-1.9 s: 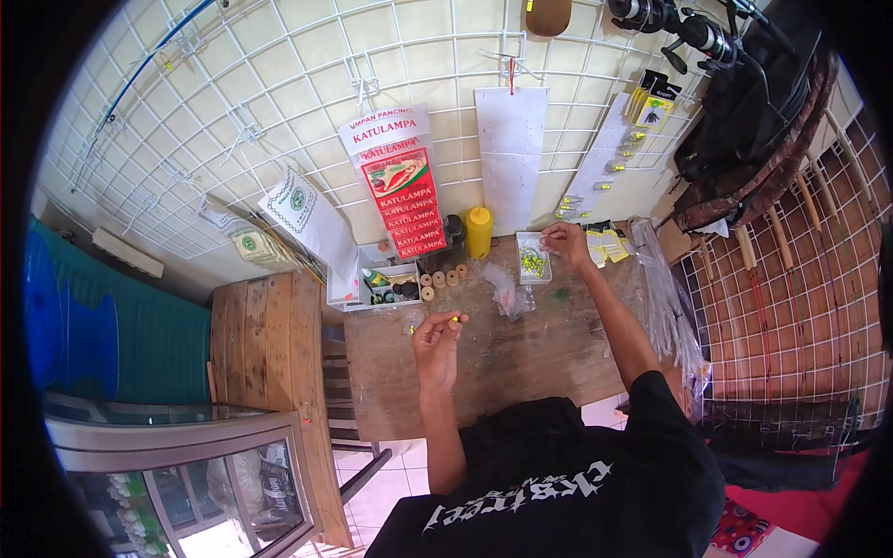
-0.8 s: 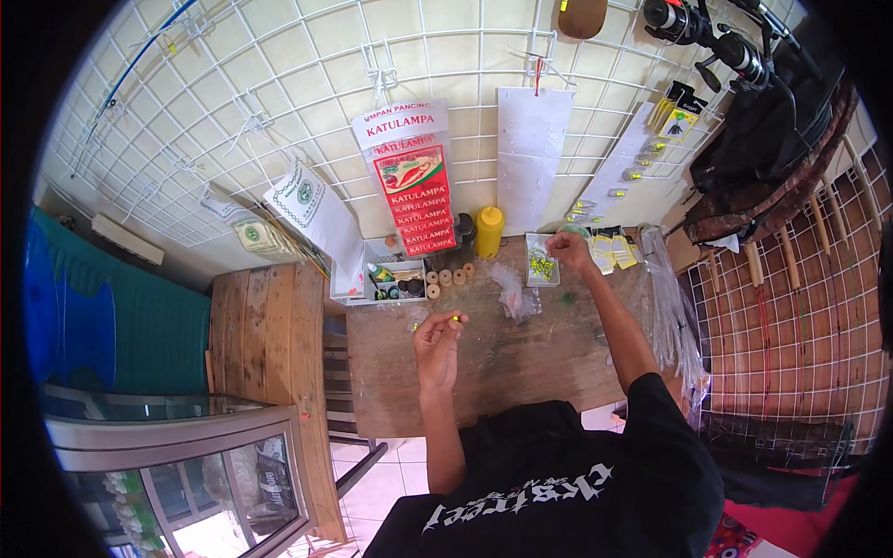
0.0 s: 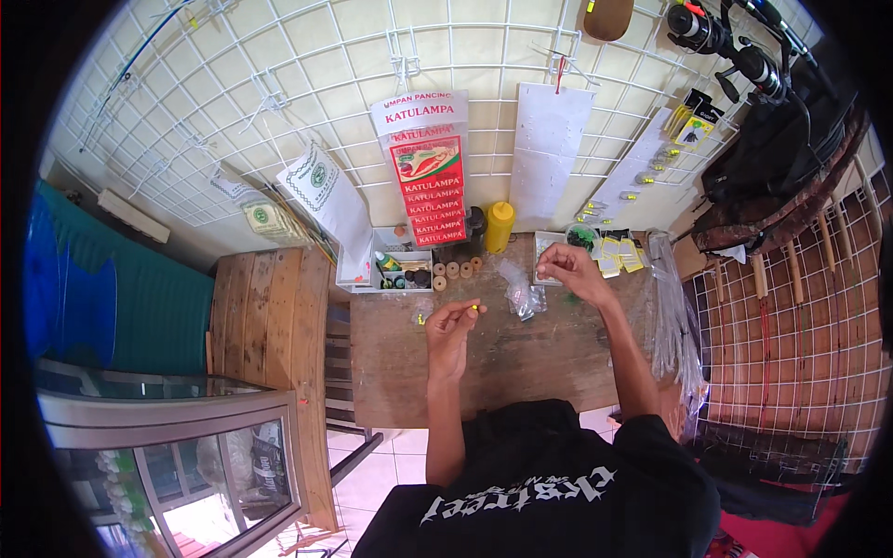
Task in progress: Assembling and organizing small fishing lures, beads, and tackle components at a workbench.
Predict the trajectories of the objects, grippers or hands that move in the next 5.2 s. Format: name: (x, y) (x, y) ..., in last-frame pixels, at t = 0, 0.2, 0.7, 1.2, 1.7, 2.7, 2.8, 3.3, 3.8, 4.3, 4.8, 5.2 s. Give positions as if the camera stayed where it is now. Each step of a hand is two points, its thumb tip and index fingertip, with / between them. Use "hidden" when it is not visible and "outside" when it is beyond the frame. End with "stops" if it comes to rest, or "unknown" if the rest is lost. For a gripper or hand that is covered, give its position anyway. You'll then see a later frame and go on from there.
small yellow bead lure: (474, 307) (484, 312) (511, 323) (528, 329) (529, 336) (536, 346) (535, 344) (531, 336) (523, 333) (532, 350) hidden hidden
thin dark line with rubber stoppers: hidden (532, 293) (531, 323) (535, 331) hidden hidden hidden hidden (527, 333) (531, 339) hidden hidden
left hand: (473, 313)/(473, 302) (483, 316)/(482, 305) (509, 330)/(510, 320) (520, 337)/(522, 327) (524, 340)/(528, 330) (531, 347)/(535, 339) (531, 345)/(535, 339) (530, 340)/(532, 334) (521, 338)/(523, 331) (504, 336)/(502, 315) (527, 345)/(524, 327) (525, 345)/(524, 335)
right hand: (540, 271)/(540, 269) (539, 297)/(538, 290) (538, 328)/(537, 319) (541, 338)/(545, 323) (543, 349)/(553, 334) (549, 350)/(566, 330) (546, 349)/(563, 328) (544, 344)/(544, 332) (531, 347)/(530, 340) (541, 337)/(541, 329) (538, 340)/(534, 328) (537, 340)/(535, 333)

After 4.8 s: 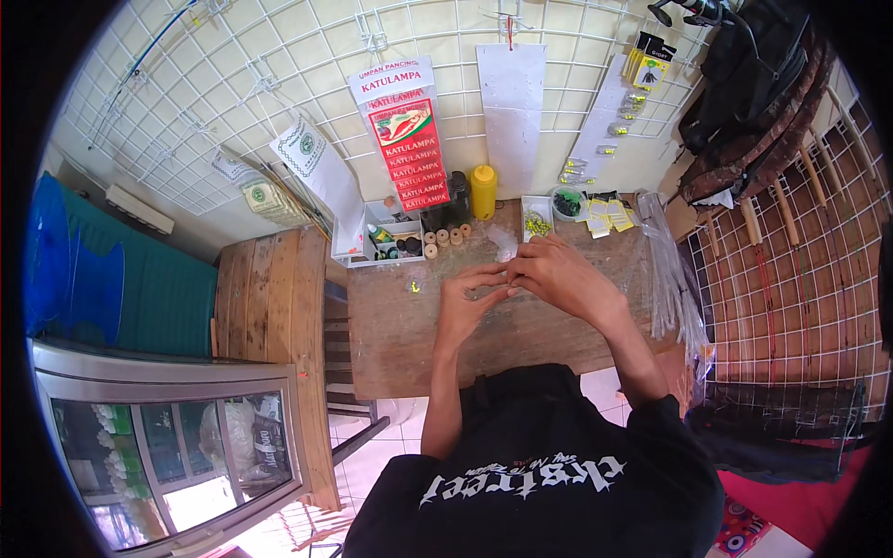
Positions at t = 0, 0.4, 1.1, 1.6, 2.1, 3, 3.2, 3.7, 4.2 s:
small yellow bead lure: hidden hidden (503, 302) (498, 301) (509, 298) hidden hidden hidden (518, 316)
thin dark line with rubber stoppers: hidden hidden (517, 266) (522, 274) (512, 292) hidden hidden hidden hidden
left hand: (512, 294)/(507, 277) (510, 295)/(508, 286) (496, 294)/(505, 294) (490, 294)/(495, 295) (503, 294)/(508, 293) (512, 301)/(511, 300) (512, 300)/(509, 298) stops
right hand: (519, 284)/(515, 273) (519, 285)/(517, 279) (541, 249)/(542, 245) (543, 274)/(544, 266) (516, 301)/(512, 291) (515, 318)/(516, 315) (518, 320)/(520, 319) (521, 312)/(517, 297) (516, 314)/(515, 305)

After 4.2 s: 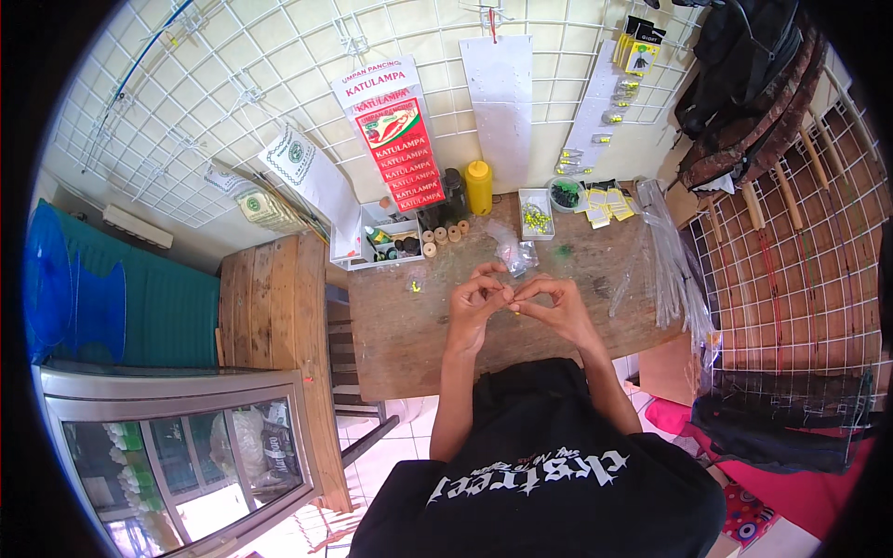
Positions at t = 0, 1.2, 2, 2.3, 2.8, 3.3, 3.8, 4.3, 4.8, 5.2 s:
small yellow bead lure: (518, 312) hidden hidden hidden (528, 305) (526, 298) (527, 296) (521, 305) (519, 300) hidden
left hand: (509, 297)/(504, 293) (515, 317)/(516, 292) (509, 308)/(511, 300) (498, 303)/(498, 294) (525, 307)/(526, 272) (516, 298)/(517, 286) (513, 294)/(509, 285) (514, 298)/(508, 291) (507, 298)/(501, 290) (498, 296)/(491, 288)
right hand: (516, 310)/(514, 302) (528, 308)/(528, 300) (534, 306)/(532, 297) (536, 299)/(537, 292) (529, 294)/(529, 296) (528, 292)/(527, 295) (531, 289)/(522, 292) (529, 284)/(516, 289) (523, 294)/(515, 300) (527, 293)/(519, 295)

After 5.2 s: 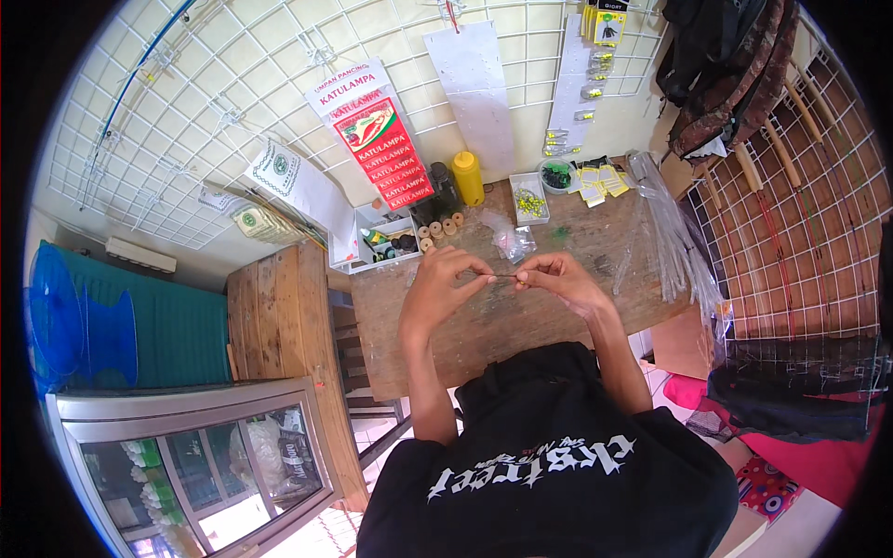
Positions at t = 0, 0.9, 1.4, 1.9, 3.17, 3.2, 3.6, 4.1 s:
left hand: (492, 283)/(485, 276) (483, 282)/(475, 277) (480, 277)/(475, 272) (480, 274)/(475, 266) (471, 262)/(465, 256) (474, 262)/(469, 256) (484, 270)/(476, 249) (493, 272)/(492, 243)
right hand: (522, 278)/(515, 280) (525, 266)/(522, 263) (515, 274)/(508, 259) (493, 279)/(489, 273) (491, 280)/(490, 272) (491, 278)/(489, 270) (503, 267)/(503, 258) (506, 267)/(506, 259)

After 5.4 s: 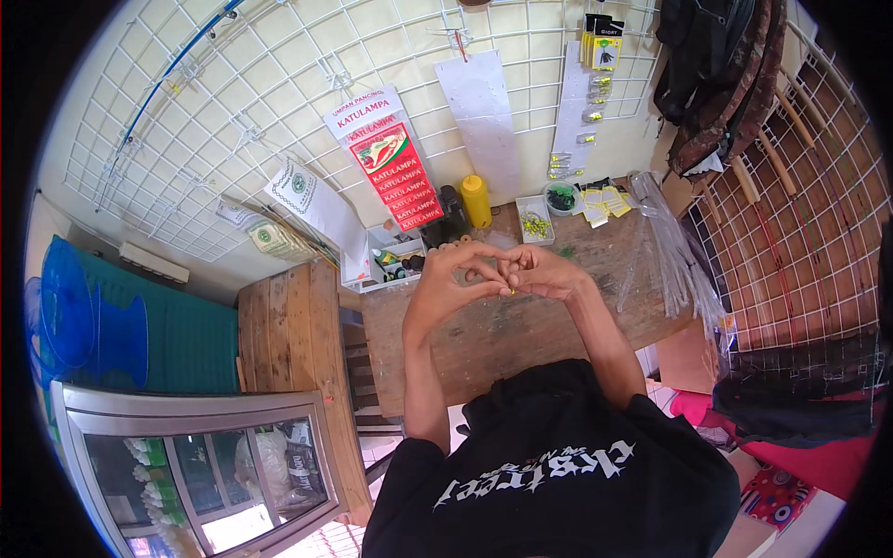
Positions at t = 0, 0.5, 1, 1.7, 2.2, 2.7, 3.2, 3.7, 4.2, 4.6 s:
left hand: (504, 286)/(502, 258) (502, 285)/(498, 263) (491, 283)/(490, 257) (483, 275)/(479, 246) (499, 286)/(500, 267) (490, 269)/(487, 254) (509, 280)/(505, 250) (518, 273)/(511, 260) (501, 261)/(497, 252) (512, 280)/(507, 279)
right hand: (509, 279)/(506, 277) (508, 290)/(508, 282) (498, 293)/(495, 289) (499, 283)/(499, 282) (501, 284)/(500, 283) (506, 281)/(504, 278) (516, 280)/(513, 275) (523, 279)/(526, 272) (528, 277)/(530, 270) (546, 290)/(547, 283)

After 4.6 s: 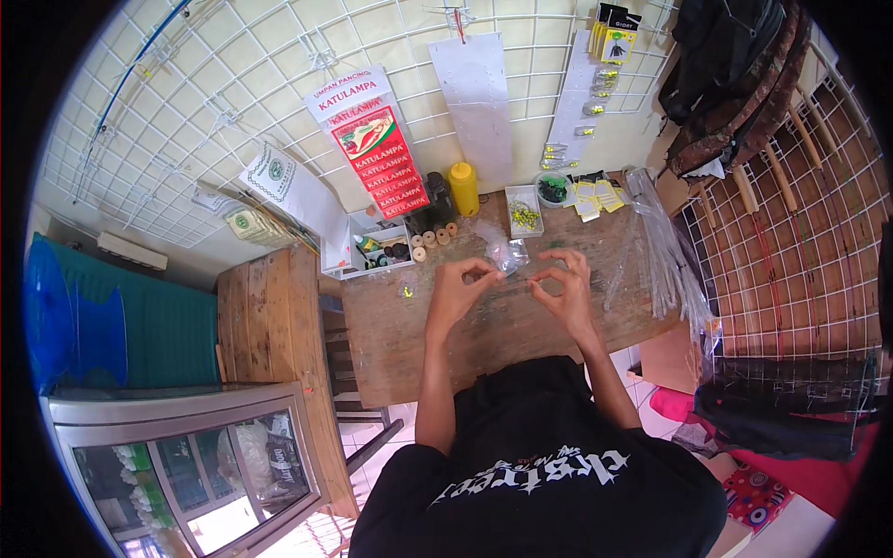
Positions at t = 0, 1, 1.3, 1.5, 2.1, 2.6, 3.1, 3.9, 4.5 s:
small yellow bead lure: hidden (540, 308) (541, 300) (543, 289) (514, 297) (508, 298) (508, 299) (512, 300) (518, 318)
small clear plastic bag: hidden hidden (517, 265) (517, 265) (507, 289) (503, 287) (505, 286) (509, 287) (514, 302)
left hand: (499, 276)/(495, 274) (522, 271)/(523, 261) (521, 258)/(519, 257) (517, 260)/(514, 261) (504, 279)/(496, 276) (497, 282)/(491, 275) (498, 280)/(493, 276) (501, 281)/(494, 277) (508, 298)/(506, 299)
right hand: (534, 287)/(536, 281) (542, 304)/(541, 305) (544, 297)/(542, 297) (548, 287)/(544, 288) (521, 290)/(517, 288) (516, 291)/(513, 289) (515, 295)/(512, 291) (519, 297)/(517, 293) (523, 313)/(521, 309)

